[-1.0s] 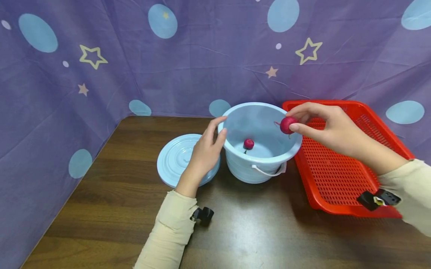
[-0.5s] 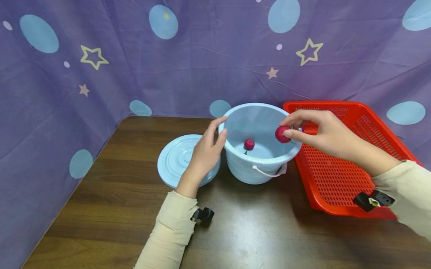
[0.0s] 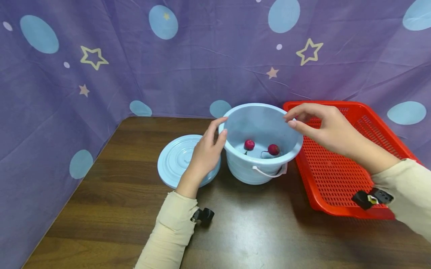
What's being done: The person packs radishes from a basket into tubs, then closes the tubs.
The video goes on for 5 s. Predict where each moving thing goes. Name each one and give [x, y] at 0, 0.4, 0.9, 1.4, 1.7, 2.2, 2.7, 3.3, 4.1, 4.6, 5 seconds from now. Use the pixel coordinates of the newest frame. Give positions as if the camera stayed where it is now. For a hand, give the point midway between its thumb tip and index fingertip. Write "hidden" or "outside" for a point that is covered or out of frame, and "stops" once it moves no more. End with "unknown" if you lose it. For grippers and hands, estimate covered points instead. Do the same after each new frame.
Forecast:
red radish: hidden hidden hidden hidden hidden hidden hidden [305, 127] [308, 130] [313, 123] [319, 119]
right hand: [282, 123] [292, 110] [301, 107] [300, 114] [300, 117] [297, 123] [297, 127] [295, 130] [299, 132] [307, 124] [312, 121]

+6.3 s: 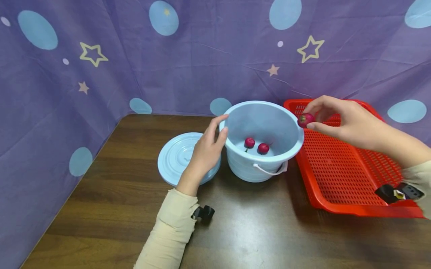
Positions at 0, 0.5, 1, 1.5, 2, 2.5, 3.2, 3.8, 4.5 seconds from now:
red radish: [306, 120] [286, 133] [272, 149] hidden hidden hidden hidden hidden hidden
right hand: [302, 123] [284, 136] [274, 143] [277, 138] [288, 121] [296, 108] [294, 113] [292, 120] [289, 124]

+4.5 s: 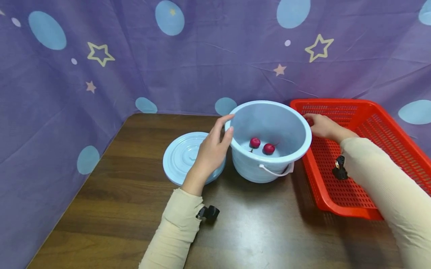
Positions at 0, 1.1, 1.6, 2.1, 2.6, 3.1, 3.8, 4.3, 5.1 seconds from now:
red radish: hidden hidden [314, 124] [328, 120] [333, 124] [333, 128] [330, 132] [308, 138] [283, 143]
right hand: [296, 124] [298, 125] [308, 123] [322, 121] [329, 124] [329, 129] [328, 133] [307, 139] [279, 146]

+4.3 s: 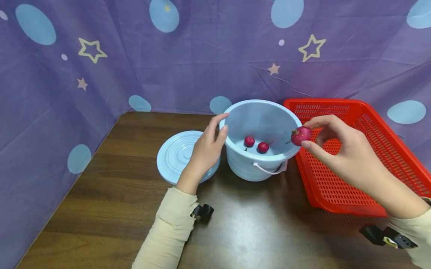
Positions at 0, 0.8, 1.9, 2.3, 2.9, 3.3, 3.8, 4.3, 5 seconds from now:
red radish: [301, 136] [277, 140] hidden hidden hidden hidden hidden hidden hidden
left hand: [223, 119] [223, 119] [223, 117] [218, 115] [179, 120] [164, 122] [167, 132] [164, 138] [160, 145]
right hand: [300, 137] [273, 143] [268, 145] [255, 143] [209, 154] [194, 157] [196, 162] [201, 165] [206, 167]

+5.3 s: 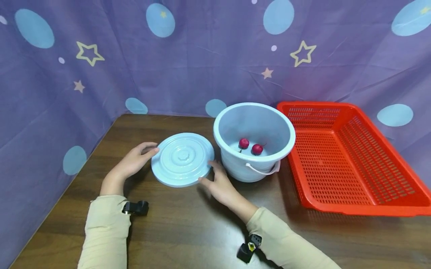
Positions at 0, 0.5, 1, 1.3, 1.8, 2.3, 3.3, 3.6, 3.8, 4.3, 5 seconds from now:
light blue round tub lid: [183, 158] [182, 157] [178, 151] [171, 147] [164, 143] [164, 138] [216, 124] [232, 125] [245, 125] [259, 124] [256, 128]
left hand: [153, 146] [155, 151] [146, 145] [138, 137] [127, 129] [124, 120] [164, 122] [182, 127] [194, 127] [215, 124] [213, 129]
right hand: [200, 169] [199, 169] [202, 163] [199, 163] [196, 158] [200, 153] [260, 118] [272, 116] [285, 116] [294, 121] [286, 126]

